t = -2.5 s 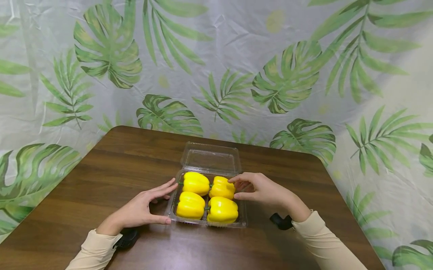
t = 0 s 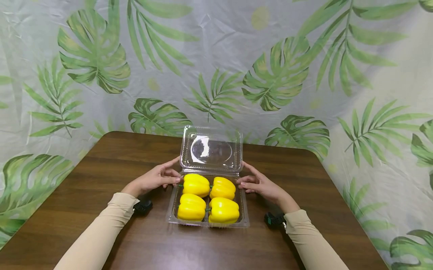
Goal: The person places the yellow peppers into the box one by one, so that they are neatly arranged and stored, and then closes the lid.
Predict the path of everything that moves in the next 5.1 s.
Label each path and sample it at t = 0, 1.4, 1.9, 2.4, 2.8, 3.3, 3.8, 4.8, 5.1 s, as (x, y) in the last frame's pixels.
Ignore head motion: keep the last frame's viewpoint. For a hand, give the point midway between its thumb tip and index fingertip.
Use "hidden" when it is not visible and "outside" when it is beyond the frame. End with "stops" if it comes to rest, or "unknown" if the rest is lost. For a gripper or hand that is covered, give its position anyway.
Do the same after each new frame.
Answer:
clear plastic clamshell box: (210, 182) (210, 180) (210, 180) (210, 186) (209, 194) stops
left hand: (184, 167) (183, 152) (181, 149) (177, 161) (174, 175) (176, 189) (179, 194) (182, 191) (182, 191)
right hand: (244, 172) (248, 155) (250, 154) (254, 163) (255, 179) (252, 196) (251, 199) (246, 195) (246, 196)

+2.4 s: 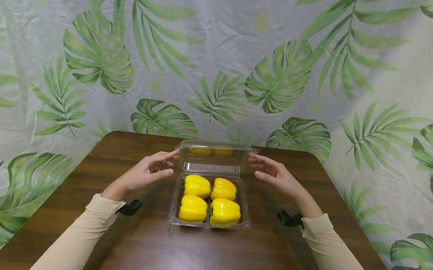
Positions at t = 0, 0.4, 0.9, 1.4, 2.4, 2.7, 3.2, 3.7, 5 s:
left hand: (179, 161) (176, 175) (178, 189) (180, 194) (183, 191) stops
right hand: (255, 164) (256, 180) (254, 197) (252, 201) (247, 196) stops

